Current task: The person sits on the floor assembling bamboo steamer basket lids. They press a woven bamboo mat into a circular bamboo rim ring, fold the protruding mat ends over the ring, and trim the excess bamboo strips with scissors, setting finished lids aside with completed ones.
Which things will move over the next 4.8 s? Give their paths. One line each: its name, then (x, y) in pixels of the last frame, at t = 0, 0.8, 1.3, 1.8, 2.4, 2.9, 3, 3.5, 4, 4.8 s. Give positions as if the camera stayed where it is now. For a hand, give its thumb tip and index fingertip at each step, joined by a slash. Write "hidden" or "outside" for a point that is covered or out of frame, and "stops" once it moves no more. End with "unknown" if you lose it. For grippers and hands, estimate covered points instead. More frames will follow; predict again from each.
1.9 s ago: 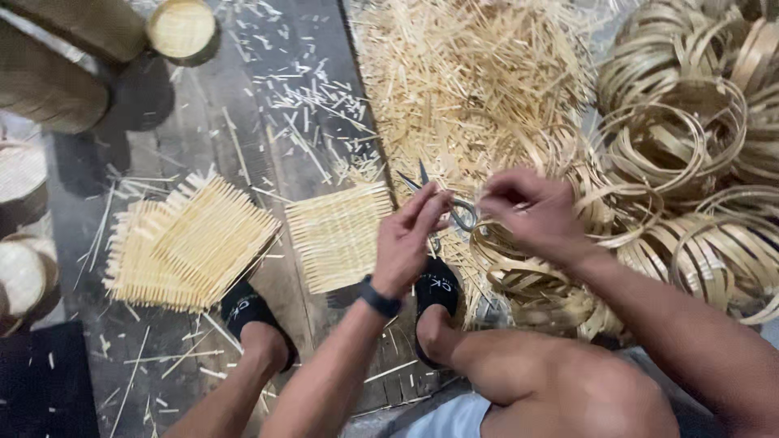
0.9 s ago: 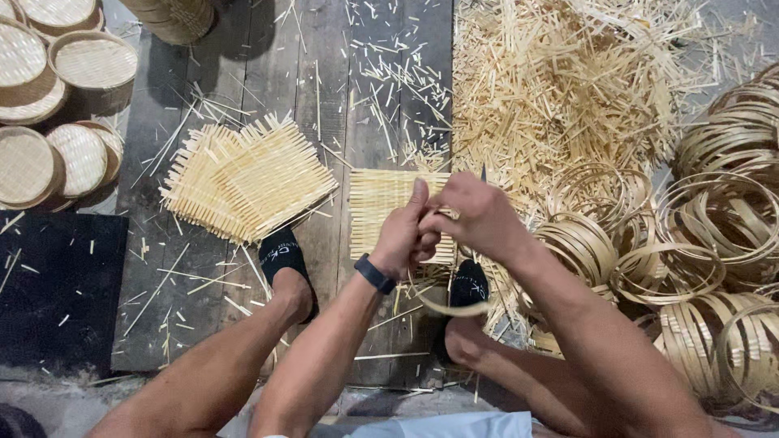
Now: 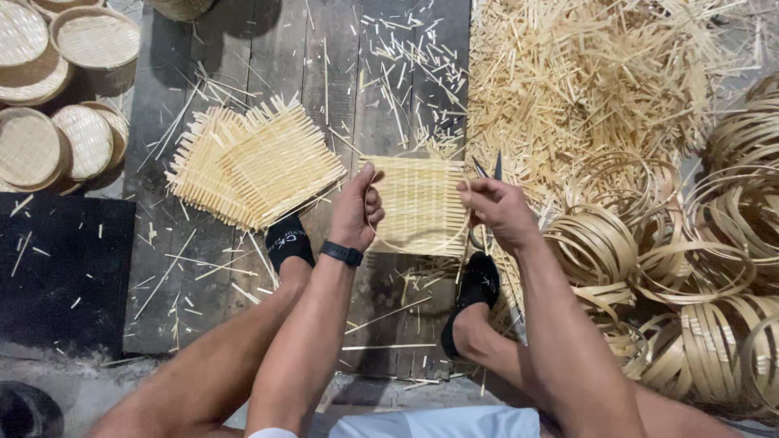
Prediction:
thin bamboo rim ring: (419, 207) (407, 213) (410, 216) (410, 217) (419, 226) (412, 229) (413, 232) (421, 200) (403, 222) (404, 231)
square woven bamboo mat: (416, 206) (416, 206) (416, 206) (416, 206) (421, 209) (411, 214) (412, 218) (425, 204) (413, 217) (417, 222)
large metal scissors: (494, 191) (494, 191) (494, 191) (494, 191) (494, 191) (494, 191) (494, 191) (494, 191) (488, 211) (561, 203)
left hand: (367, 171)/(378, 181) (369, 204)/(363, 200) (377, 209)/(370, 203) (375, 211)/(367, 206) (407, 188)/(409, 184) (405, 186)/(405, 191) (405, 188)/(405, 195) (411, 200)/(406, 183) (412, 247)/(393, 211) (415, 256)/(396, 209)
right hand: (465, 192)/(461, 189) (440, 206)/(447, 201) (445, 207)/(450, 202) (445, 204)/(450, 199) (389, 253)/(395, 210) (415, 185)/(418, 194) (421, 191)/(425, 209) (540, 201)/(554, 203) (482, 245)/(509, 230) (563, 213)/(580, 208)

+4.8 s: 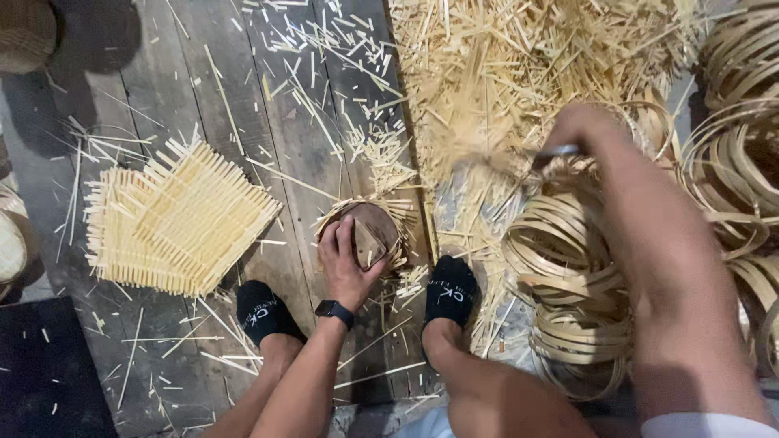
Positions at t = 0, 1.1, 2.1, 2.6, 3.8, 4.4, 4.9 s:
thin bamboo rim ring: (364, 236) (367, 218) (371, 220) (371, 218) (371, 225) stops
square woven bamboo mat: (366, 238) (371, 219) (369, 219) (367, 218) hidden hidden hidden
large metal scissors: (536, 156) (442, 202) (426, 190) (428, 192) (429, 198) (431, 194) (426, 199)
round wooden mold with block handle: (365, 236) (368, 218) (373, 221) (374, 219) (374, 226) stops
left hand: (384, 259)/(348, 216) (392, 242)/(343, 198) (377, 250)/(372, 194) (385, 246)/(359, 193) (378, 248)/(356, 197) (375, 251)/(370, 197) (397, 248)/(345, 199)
right hand: (539, 166)/(559, 156) (444, 224)/(474, 204) (447, 201)/(457, 190) (447, 213)/(458, 191) (448, 211)/(458, 197) (444, 203)/(455, 185) (447, 212)/(458, 188)

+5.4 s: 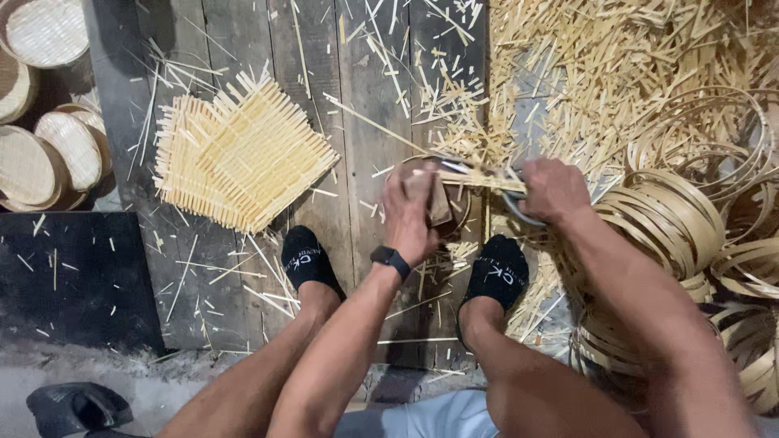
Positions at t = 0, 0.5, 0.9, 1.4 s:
thin bamboo rim ring: (430, 196) (424, 196) (429, 199) (454, 209)
large metal scissors: (494, 180) (503, 175) (545, 143) (544, 145)
round wooden mold with block handle: (432, 197) (426, 197) (430, 201) (454, 211)
left hand: (439, 227)/(423, 162) (438, 231)/(425, 163) (415, 183)/(389, 166) (434, 166)/(429, 165)
right hand: (519, 195)/(524, 177) (525, 187)/(537, 184) (530, 173)/(575, 162) (486, 190)/(490, 191)

